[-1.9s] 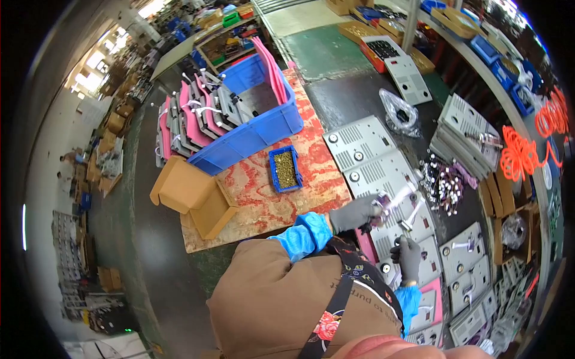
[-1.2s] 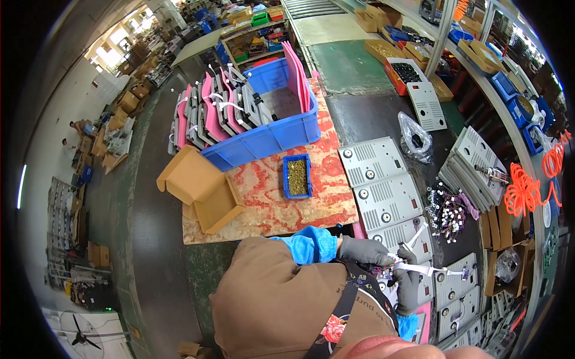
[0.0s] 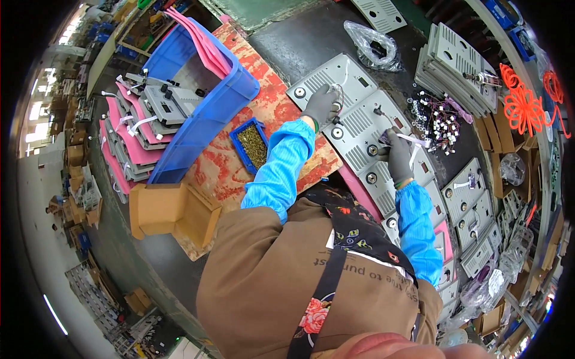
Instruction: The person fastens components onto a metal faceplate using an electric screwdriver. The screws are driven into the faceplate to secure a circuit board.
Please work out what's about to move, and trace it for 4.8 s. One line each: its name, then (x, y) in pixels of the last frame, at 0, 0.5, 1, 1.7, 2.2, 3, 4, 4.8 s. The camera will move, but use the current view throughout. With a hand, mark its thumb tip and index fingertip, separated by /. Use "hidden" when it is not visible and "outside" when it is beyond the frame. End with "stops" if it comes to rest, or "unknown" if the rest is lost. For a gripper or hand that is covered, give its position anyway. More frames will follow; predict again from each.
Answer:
orange electric screwdriver: hidden hidden hidden (406, 329) (406, 329) (404, 326) outside outside
purple circuit board with ribbon cable: (391, 136) (380, 117) (380, 117) (380, 117) (380, 117) (380, 117) (380, 117) hidden
handful of brass screws: hidden hidden (256, 138) (296, 134) (338, 131) (407, 309) (416, 347) hidden
left hand: (336, 95)/(338, 92) (261, 137)/(251, 120) (261, 151)/(254, 135) (237, 132)/(241, 123) (338, 124)/(348, 130) (418, 308)/(408, 305) (427, 350)/(416, 347) (443, 320)/(439, 316)
right hand: (392, 132)/(387, 138) (380, 180)/(368, 177) (386, 171)/(376, 165) (372, 187)/(364, 180) (396, 243)/(392, 230) (401, 314)/(395, 320) outside outside

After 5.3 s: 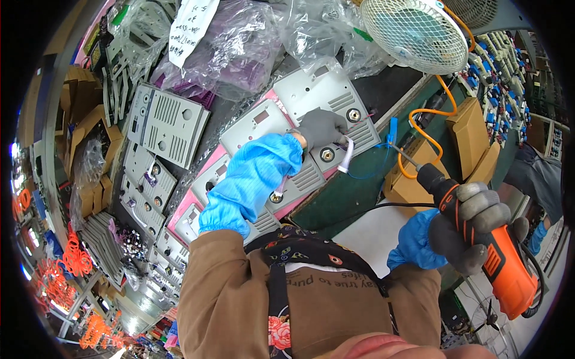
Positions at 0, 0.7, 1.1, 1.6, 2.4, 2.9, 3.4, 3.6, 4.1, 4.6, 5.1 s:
orange electric screwdriver: (476, 233) (473, 194) (471, 179) (419, 66) (374, 35) (358, 16) (356, 15) (351, 14) (359, 17) (484, 198) (466, 230)
purple circuit board with ribbon cable: (341, 139) (334, 103) (328, 80) (324, 72) (320, 75) stops
left hand: (344, 140)/(342, 129) (357, 40)/(345, 27) (326, 79)/(318, 74) (319, 74)/(311, 69) (320, 75)/(312, 72) (321, 88)/(308, 75) (317, 89)/(307, 73) (317, 88)/(308, 72) (320, 88)/(310, 74) (321, 115)/(323, 95) (307, 112)/(324, 119)
right hand: (474, 261)/(530, 223) (468, 218)/(503, 181) (459, 194)/(494, 160) (395, 63)/(426, 44) (357, 38)/(373, 22) (333, 24)/(340, 20) (332, 24)/(336, 20) (330, 25)/(331, 21) (337, 26)/(344, 24) (426, 142)/(444, 115) (399, 176)/(443, 143)

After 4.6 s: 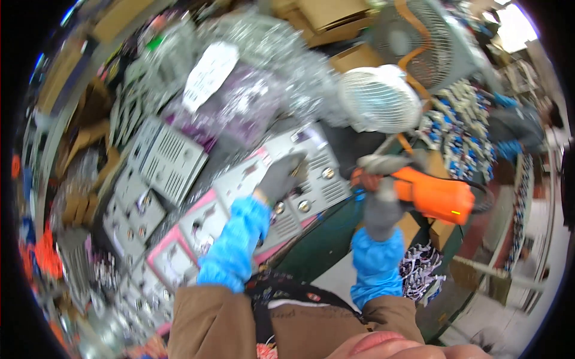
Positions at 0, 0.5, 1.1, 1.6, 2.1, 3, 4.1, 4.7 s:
orange electric screwdriver: (415, 188) (393, 214) (382, 205) (384, 135) (347, 118) (302, 106) (360, 271) (354, 271)
handful of brass screws: hidden (288, 191) (291, 194) (293, 172) (298, 171) hidden hidden (258, 227)
left hand: (299, 173)/(301, 156) (288, 169)/(301, 176) (284, 164)/(294, 175) (291, 156)/(304, 155) (298, 163)/(306, 162) (296, 179)/(294, 174) (263, 199)/(279, 200) (248, 197)/(260, 212)
right hand: (378, 175)/(390, 154) (361, 204)/(393, 176) (349, 192)/(378, 172) (363, 126)/(376, 114) (326, 115)/(331, 110) (289, 124)/(311, 110) (325, 275)/(353, 244) (310, 273)/(342, 244)

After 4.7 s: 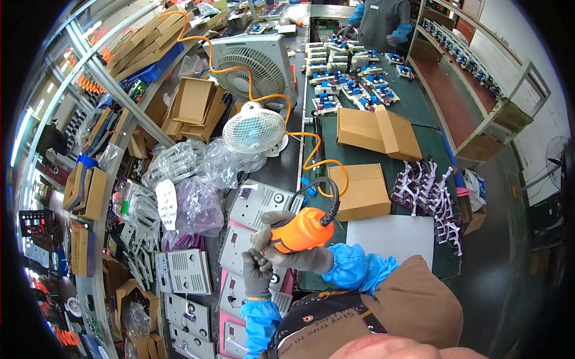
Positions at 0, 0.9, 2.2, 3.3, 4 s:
orange electric screwdriver: (296, 233) (312, 208) (226, 196) (214, 202) (218, 208)
purple circuit board with ribbon cable: hidden (269, 257) (241, 238) stops
left hand: (239, 252)/(254, 256) (261, 263)/(256, 255) (240, 240)/(239, 243) (249, 246)/(238, 242) (247, 245)/(237, 242)
right hand: (267, 255)/(264, 222) (302, 215)/(302, 183) (220, 212)/(217, 206) (212, 222)/(205, 206) (215, 226)/(208, 214)

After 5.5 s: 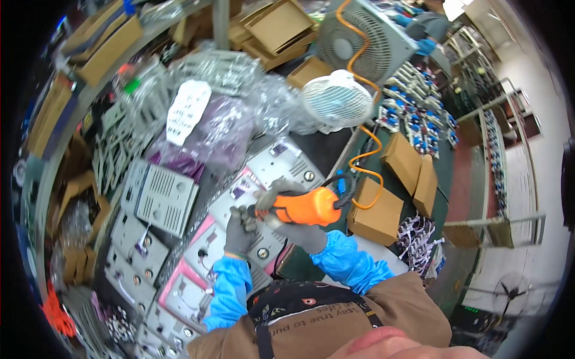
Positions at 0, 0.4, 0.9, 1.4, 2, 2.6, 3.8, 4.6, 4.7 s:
orange electric screwdriver: (298, 208) (300, 206) (300, 210) (289, 189) (264, 171) (245, 170) (361, 277) (355, 252) (355, 251)
purple circuit board with ribbon cable: hidden hidden hidden hidden (211, 277) (211, 277) (211, 277) (219, 263) (221, 260)
handful of brass screws: hidden hidden (247, 225) (253, 219) (260, 223) (258, 219) hidden hidden hidden
left hand: (234, 205)/(244, 210) (229, 202)/(242, 212) (233, 208)/(245, 211) (241, 201)/(257, 204) (257, 210)/(264, 206) (252, 207)/(261, 205) (247, 268)/(251, 265) (208, 257)/(213, 259) (210, 255)/(216, 258)
right hand: (266, 219)/(271, 194) (268, 217)/(277, 182) (270, 218)/(274, 188) (268, 197)/(271, 164) (246, 184)/(246, 168) (230, 190)/(226, 178) (349, 284)/(363, 247) (325, 262)/(339, 233) (325, 263)/(339, 234)

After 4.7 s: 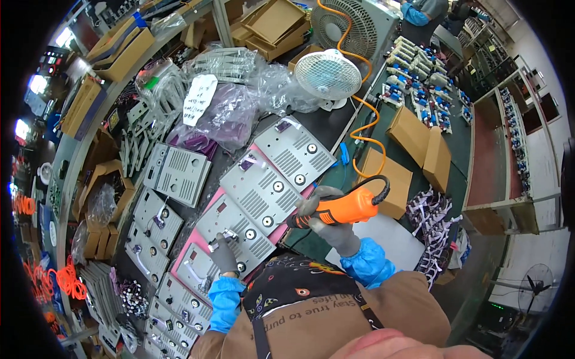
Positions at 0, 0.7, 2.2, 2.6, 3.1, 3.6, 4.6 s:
orange electric screwdriver: (340, 209) (339, 205) (227, 172) (224, 176) (213, 185) (211, 174) (226, 198)
purple circuit board with ribbon cable: (228, 237) (220, 221) (204, 212) (201, 213) (197, 216) (197, 212) (205, 219)
left hand: (220, 233)/(226, 238) (232, 235)/(223, 234) (227, 212)/(224, 213) (226, 212)/(223, 214) (226, 218)/(221, 212) (226, 220)/(220, 213) (204, 223)/(204, 216)
right hand: (311, 222)/(319, 191) (318, 214)/(324, 183) (215, 189)/(212, 174) (213, 193)/(208, 176) (206, 204)/(197, 189) (205, 200)/(201, 189) (213, 220)/(200, 194)

